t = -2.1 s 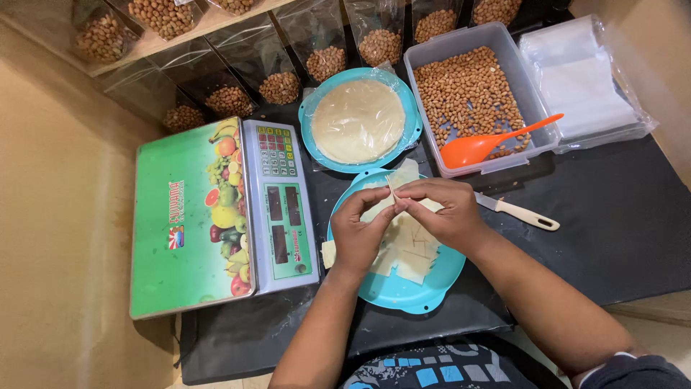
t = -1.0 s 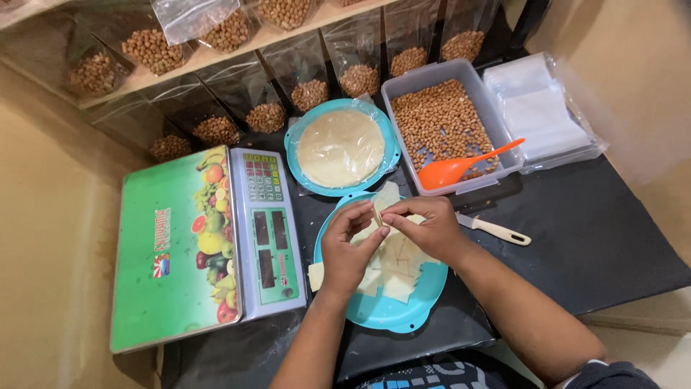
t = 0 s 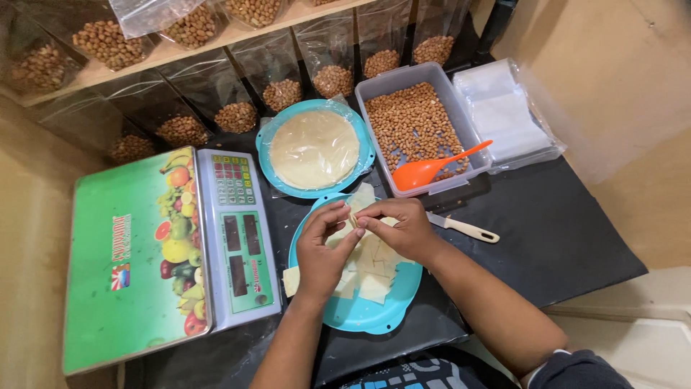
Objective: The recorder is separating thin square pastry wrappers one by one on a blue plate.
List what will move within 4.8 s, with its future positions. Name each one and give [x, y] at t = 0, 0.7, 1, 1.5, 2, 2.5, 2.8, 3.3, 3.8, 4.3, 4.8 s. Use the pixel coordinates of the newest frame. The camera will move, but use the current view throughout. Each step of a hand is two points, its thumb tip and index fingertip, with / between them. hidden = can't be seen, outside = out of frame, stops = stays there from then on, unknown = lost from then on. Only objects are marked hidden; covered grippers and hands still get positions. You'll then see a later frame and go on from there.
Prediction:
left hand: [361, 230]/[349, 209] [359, 227]/[349, 210] [358, 225]/[349, 209] [361, 228]/[350, 210] [358, 228]/[351, 212] [357, 229]/[353, 211] [346, 225]/[348, 207] [338, 220]/[339, 207] [350, 227]/[341, 205] [343, 220]/[341, 212] [348, 224]/[346, 218]
right hand: [362, 222]/[361, 217] [363, 221]/[363, 218] [364, 220]/[363, 215] [365, 219]/[364, 216] [364, 220]/[364, 218] [362, 221]/[363, 217] [361, 223]/[363, 215] [353, 234]/[353, 221] [360, 223]/[359, 215] [369, 212]/[367, 208] [353, 226]/[354, 212]

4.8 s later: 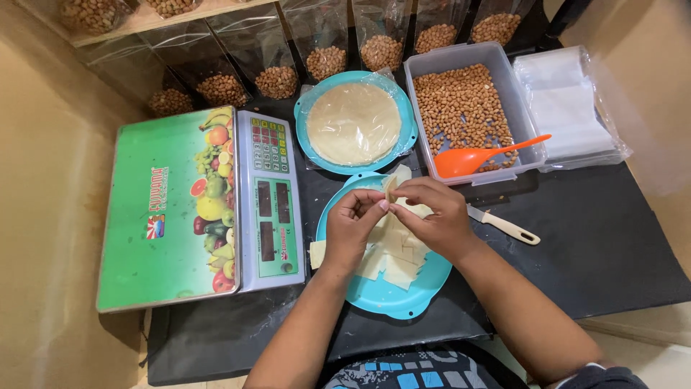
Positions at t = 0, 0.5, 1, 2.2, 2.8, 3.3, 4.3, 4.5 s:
small stack of square pastry wrappers: [389, 189] [390, 194] [392, 191] [397, 195] [392, 196] [385, 197] [363, 179] [384, 188]
left hand: [384, 204]/[382, 198] [388, 205]/[385, 193] [391, 207]/[390, 195] [397, 209]/[393, 197] [389, 204]/[385, 191] [381, 202]/[372, 189] [354, 189]/[351, 180] [375, 199]/[373, 189]
right hand: [391, 207]/[394, 192] [400, 204]/[396, 196] [401, 201]/[399, 195] [402, 200]/[403, 196] [402, 201]/[404, 198] [405, 202]/[406, 200] [407, 199]/[409, 193] [396, 207]/[398, 188]

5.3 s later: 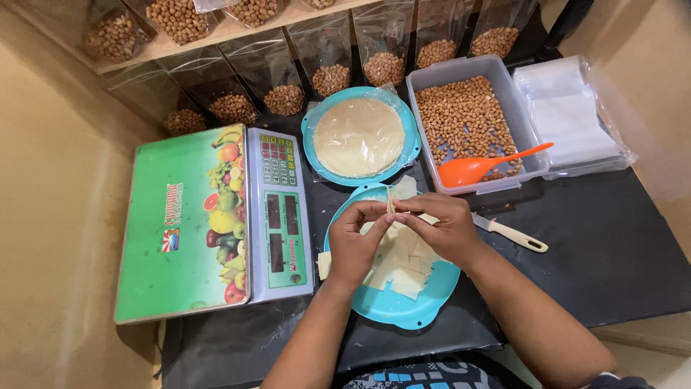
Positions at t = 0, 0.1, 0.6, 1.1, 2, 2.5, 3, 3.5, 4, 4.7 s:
right hand: [400, 218]/[397, 202] [401, 217]/[398, 203] [402, 216]/[401, 205] [403, 215]/[401, 203] [403, 214]/[402, 204] [404, 216]/[409, 212] [400, 219]/[404, 213] stops

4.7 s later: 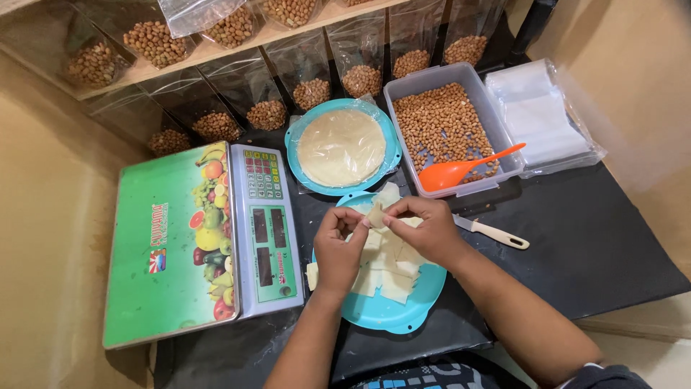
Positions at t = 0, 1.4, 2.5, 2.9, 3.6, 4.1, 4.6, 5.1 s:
small stack of square pastry wrappers: [376, 215] [373, 212] [380, 216] [380, 218] [380, 217] [379, 216] [374, 221] [353, 209]
left hand: [368, 221]/[360, 218] [365, 222]/[360, 217] [380, 228]/[375, 212] [380, 226]/[376, 213] [379, 225]/[376, 213] [379, 226]/[375, 215] [365, 222]/[356, 214] [340, 215]/[331, 213]
right hand: [387, 220]/[389, 216] [380, 234]/[378, 202] [384, 228]/[384, 210] [385, 229]/[381, 213] [391, 226]/[386, 213] [388, 226]/[384, 214] [394, 218]/[395, 214] [418, 193]/[413, 194]

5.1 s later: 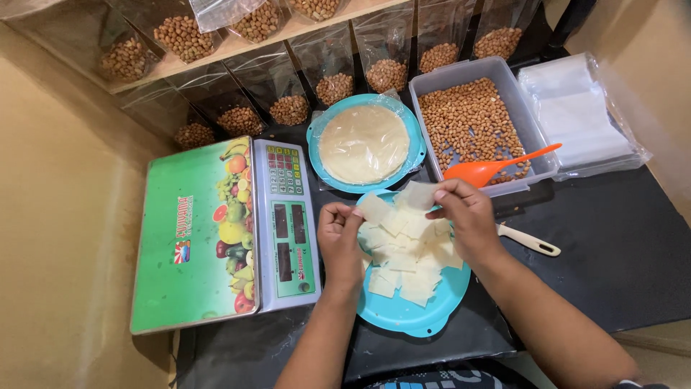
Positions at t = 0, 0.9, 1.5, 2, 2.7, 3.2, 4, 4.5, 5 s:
small stack of square pastry wrappers: [373, 207] [398, 213] [399, 216] [401, 219] [402, 216] [402, 216] [398, 218] [397, 219] [358, 266]
left hand: [359, 212]/[350, 210] [398, 225]/[394, 213] [398, 224]/[395, 212] [398, 224]/[394, 212] [401, 227]/[397, 217] [399, 228]/[397, 225] [399, 228]/[389, 222] [395, 227]/[389, 222] [338, 230]/[316, 209]
right hand: [440, 193]/[435, 194] [405, 227]/[404, 213] [404, 227]/[402, 214] [407, 224]/[403, 214] [408, 225]/[407, 215] [412, 226]/[408, 216] [409, 229]/[405, 220] [405, 227]/[407, 212] [427, 212]/[426, 193]

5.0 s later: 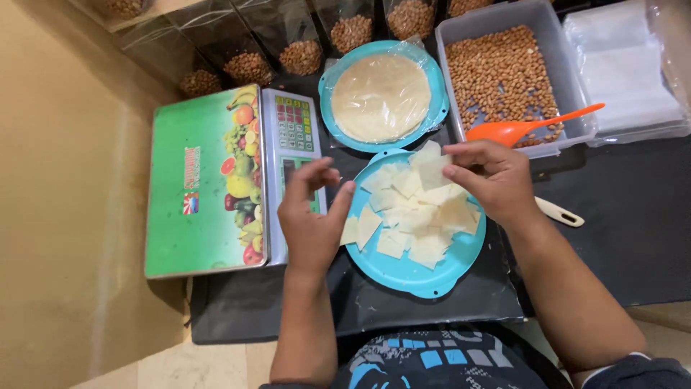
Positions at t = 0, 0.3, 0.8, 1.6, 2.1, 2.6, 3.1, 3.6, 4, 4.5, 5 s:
small stack of square pastry wrappers: [368, 225] [375, 220] [376, 203] [348, 216] [340, 212] [332, 209] [349, 180] [417, 133] [419, 125] [433, 121] [440, 120]
small stack of square pastry wrappers: [349, 231] [349, 231] [349, 231] [364, 233] [356, 228] [363, 219] [395, 188] [481, 144] [483, 127] [492, 113] [488, 124]
pile of loose pastry wrappers: [419, 213] [419, 213] [419, 213] [438, 200] [429, 203] [421, 212] [524, 275] stops
left hand: [349, 186]/[327, 162] [383, 235]/[366, 208] [396, 198]/[382, 191] [343, 214]/[343, 199] [353, 232]/[350, 223] [367, 215]/[353, 202] [393, 182]/[374, 165] [467, 144]/[447, 124] [471, 138]/[450, 113] [468, 125]/[456, 111] [477, 129]/[463, 110]
right hand: [447, 172]/[448, 151] [431, 188]/[436, 163] [436, 189]/[438, 166] [404, 250]/[386, 228] [411, 220]/[402, 197] [403, 246]/[388, 227] [430, 219]/[427, 184] [493, 171]/[497, 151] [503, 147]/[501, 137] [506, 136]/[506, 123] [495, 148]/[495, 140]

